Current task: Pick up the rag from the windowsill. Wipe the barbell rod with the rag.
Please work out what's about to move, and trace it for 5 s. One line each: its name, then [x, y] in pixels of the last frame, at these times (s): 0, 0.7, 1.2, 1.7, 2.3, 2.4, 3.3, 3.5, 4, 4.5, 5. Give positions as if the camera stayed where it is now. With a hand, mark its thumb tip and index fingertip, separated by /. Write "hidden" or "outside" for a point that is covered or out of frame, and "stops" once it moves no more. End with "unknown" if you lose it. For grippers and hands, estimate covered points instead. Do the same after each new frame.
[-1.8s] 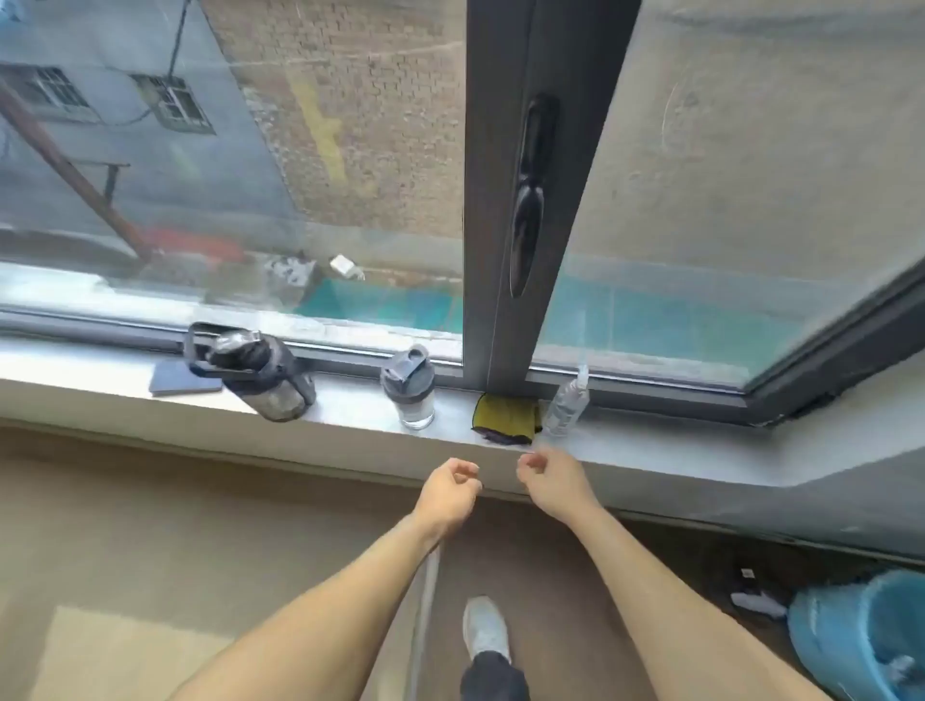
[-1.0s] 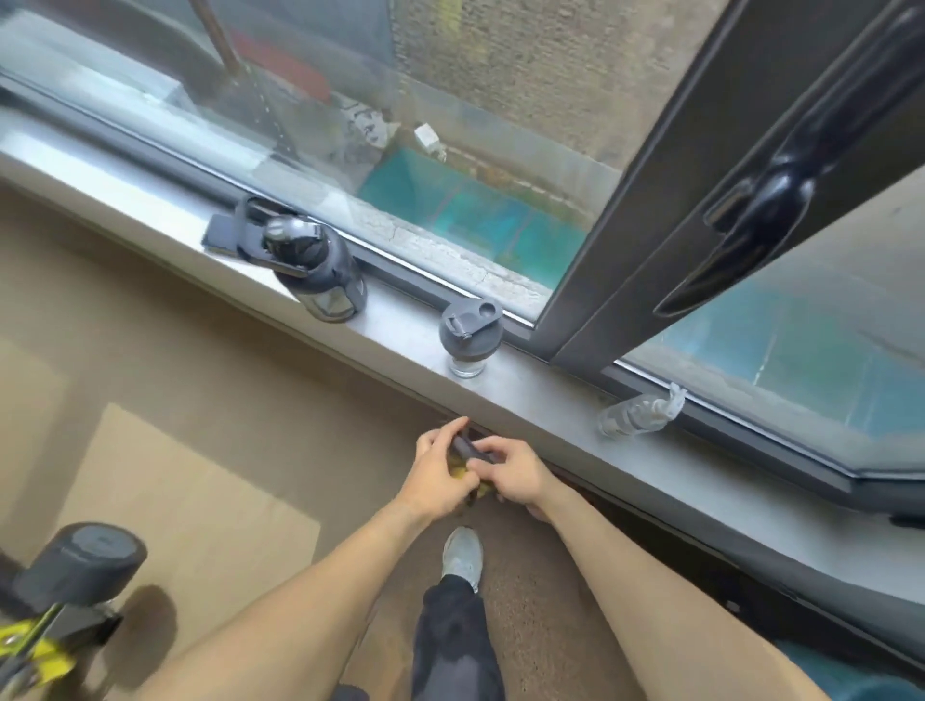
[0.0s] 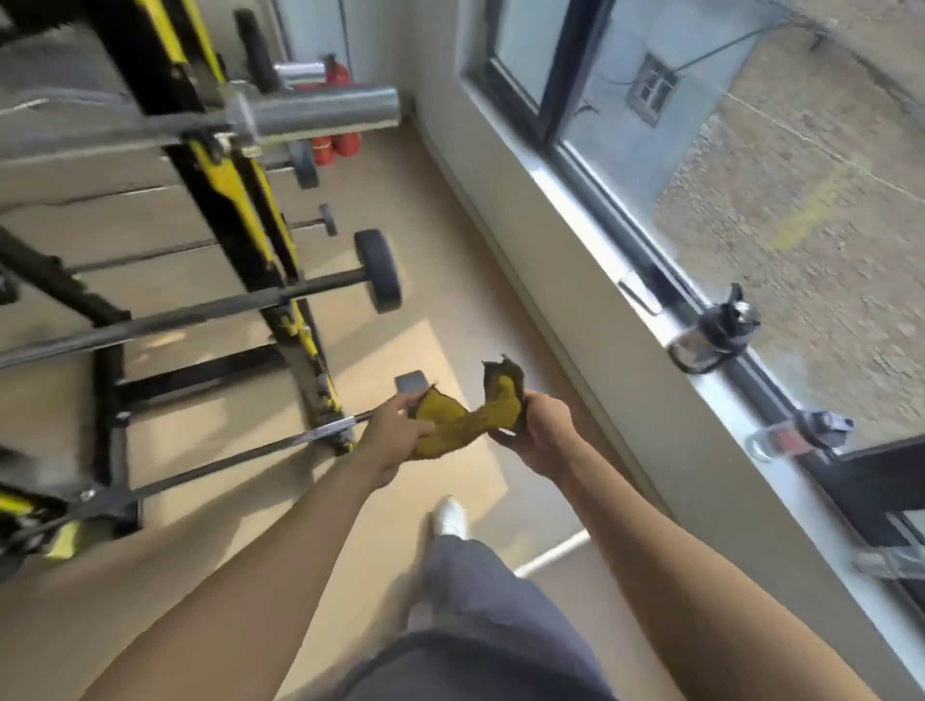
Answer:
yellow and grey rag: [465, 419] [199, 317] [73, 226] [137, 138] [103, 133] [99, 136] outside outside outside outside outside
left hand: [433, 431]/[432, 396] [191, 324]/[233, 322] [68, 230]/[99, 267] [46, 208]/[63, 218] [65, 165]/[85, 176] [33, 140]/[59, 147] outside outside outside outside outside
right hand: [507, 398]/[493, 392] [215, 274]/[215, 297] [58, 131]/[99, 180] [140, 181]/[123, 99] [106, 157]/[109, 141] [99, 160]/[114, 161] outside outside outside outside outside

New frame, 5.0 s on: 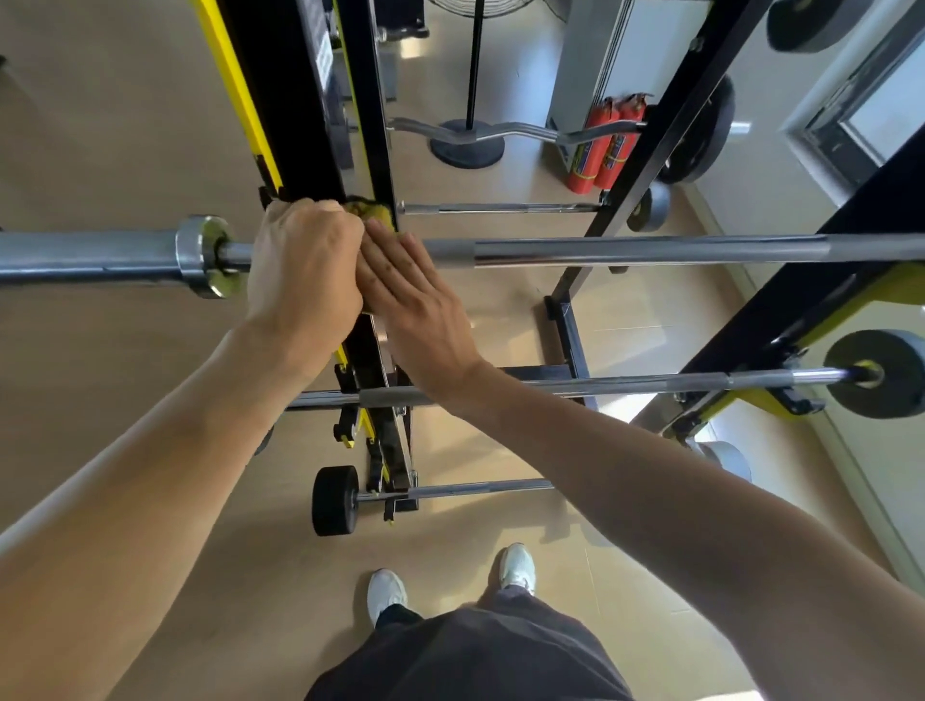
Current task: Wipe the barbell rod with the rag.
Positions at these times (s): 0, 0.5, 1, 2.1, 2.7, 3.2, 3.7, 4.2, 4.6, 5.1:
yellow and grey rag: [367, 217] [431, 425] [412, 408] [495, 395] [626, 388] [737, 380] [670, 443] [627, 563] [620, 541] [613, 486]
left hand: [338, 253]/[358, 262] [414, 398]/[420, 406] [406, 401]/[406, 409] [492, 403]/[485, 365] [520, 407]/[515, 382] [522, 419]/[518, 384] [591, 464]/[569, 420] [627, 551]/[619, 532] [622, 542]/[627, 550] [600, 502]/[603, 497]
right hand: [384, 290]/[356, 247] [439, 404]/[454, 393] [421, 393]/[428, 348] [503, 402]/[504, 384] [641, 400]/[636, 376] [755, 406]/[748, 371] [689, 450]/[676, 443] [636, 565]/[620, 551] [623, 528]/[618, 529] [616, 474]/[614, 461]

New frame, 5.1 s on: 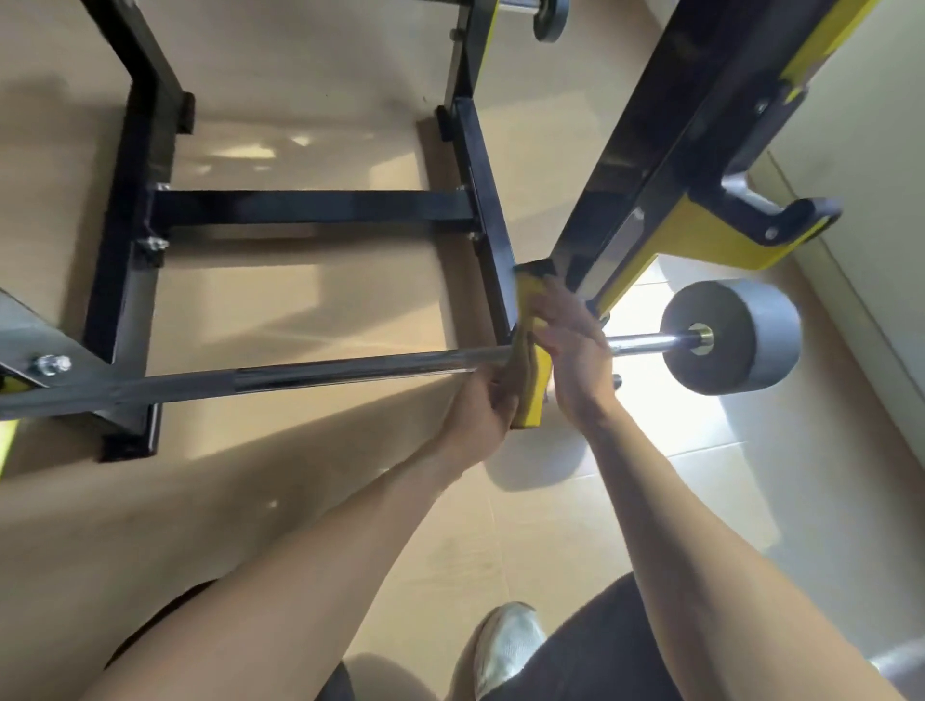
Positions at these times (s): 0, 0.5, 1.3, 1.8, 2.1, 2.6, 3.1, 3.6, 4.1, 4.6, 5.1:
yellow and grey rag: [532, 354] [476, 374] [251, 385] [59, 407] outside [123, 493] [283, 460] hidden hidden hidden hidden
left hand: [504, 398]/[512, 386] [406, 427]/[406, 439] [285, 435]/[292, 410] [113, 441]/[113, 415] unknown
right hand: [538, 320]/[534, 288] [466, 374]/[475, 363] [264, 376]/[265, 360] [90, 388]/[100, 378] outside [116, 498]/[125, 496] [256, 491]/[222, 483] unknown

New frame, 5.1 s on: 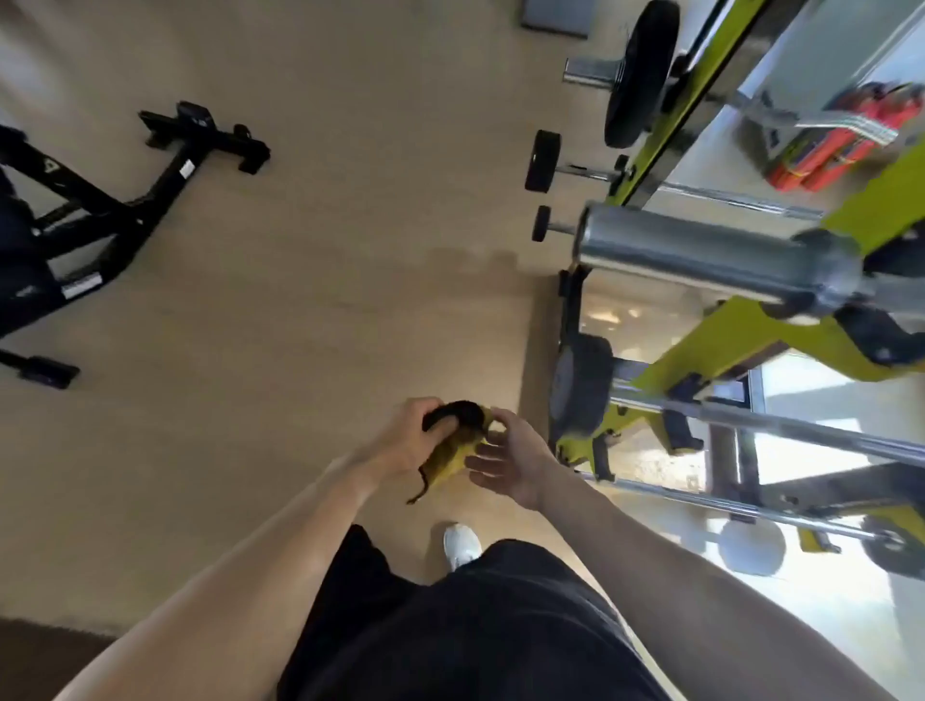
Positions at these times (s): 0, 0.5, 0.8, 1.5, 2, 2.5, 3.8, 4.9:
yellow and grey rag: [451, 444] [358, 244] [413, 148] outside outside outside outside outside
left hand: [457, 418]/[455, 426] [384, 203]/[385, 226] [419, 112]/[418, 127] outside outside outside outside outside
right hand: [484, 415]/[475, 437] [384, 227]/[390, 238] [438, 140]/[450, 141] outside outside outside outside outside

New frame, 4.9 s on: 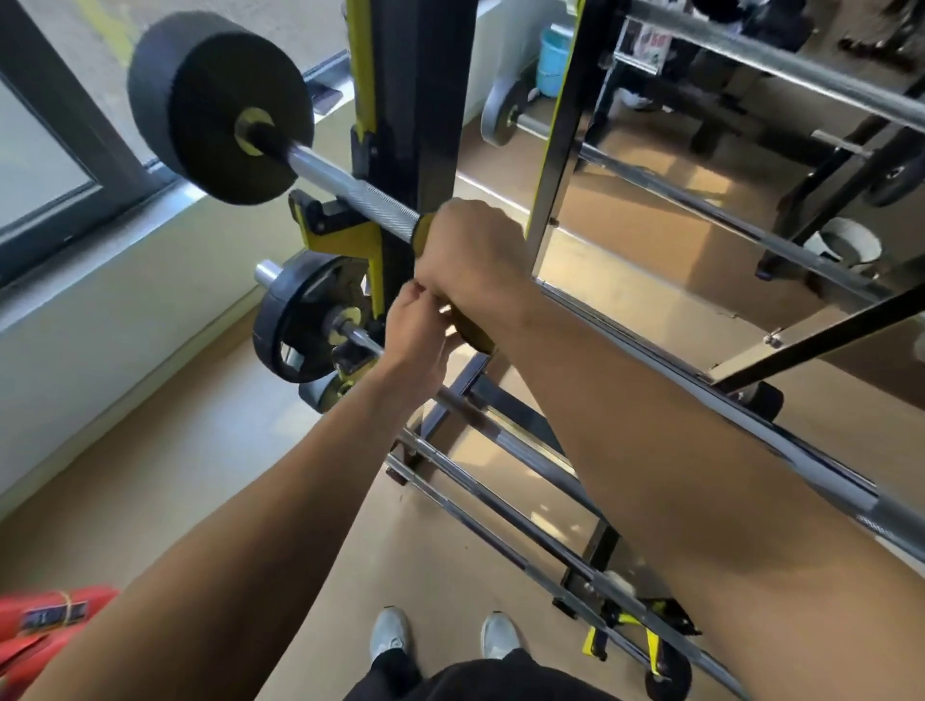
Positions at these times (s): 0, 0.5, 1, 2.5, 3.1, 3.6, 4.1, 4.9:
yellow and grey rag: [445, 282] [354, 190] [383, 297] [392, 378] [455, 411] [530, 460] [617, 521] [727, 602]
left hand: [441, 298]/[454, 283] [391, 292]/[388, 253] [404, 373]/[423, 340] [377, 447]/[387, 448] [463, 459]/[468, 468] [524, 489]/[524, 488] [617, 546]/[596, 528] [735, 628]/[735, 631]
right hand: [427, 255]/[440, 240] [366, 198]/[377, 200] [394, 313]/[395, 268] [379, 372]/[405, 369] [451, 420]/[473, 405] [527, 476]/[548, 460] [617, 538]/[630, 517] [742, 643]/[753, 587]

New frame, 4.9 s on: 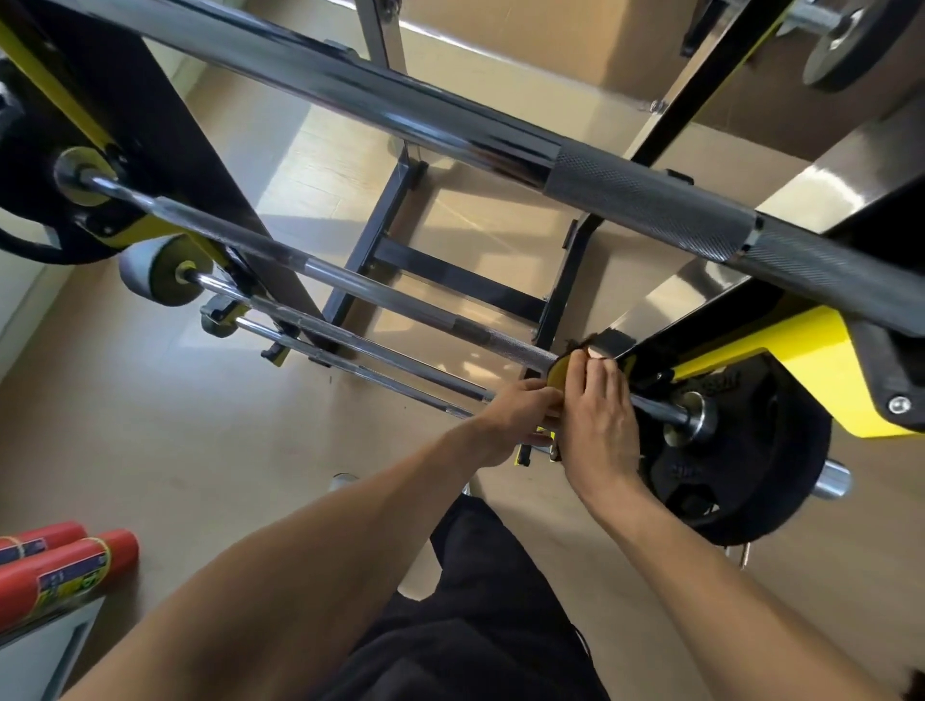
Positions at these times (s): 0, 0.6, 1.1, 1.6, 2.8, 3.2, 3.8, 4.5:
yellow and grey rag: [561, 374] [443, 476] [486, 440] [510, 421] [414, 369] [344, 339] [239, 300] [303, 405]
left hand: [563, 394]/[571, 398] [452, 453]/[460, 451] [472, 441]/[477, 422] [511, 428]/[511, 425] [411, 374]/[435, 378] [338, 347]/[362, 342] [252, 318]/[254, 316] [294, 397]/[300, 399]
right hand: [576, 408]/[585, 353] [445, 469]/[447, 440] [477, 432]/[504, 390] [510, 442]/[516, 395] [410, 376]/[419, 367] [342, 344]/[349, 336] [241, 289]/[256, 301] [294, 417]/[296, 397]

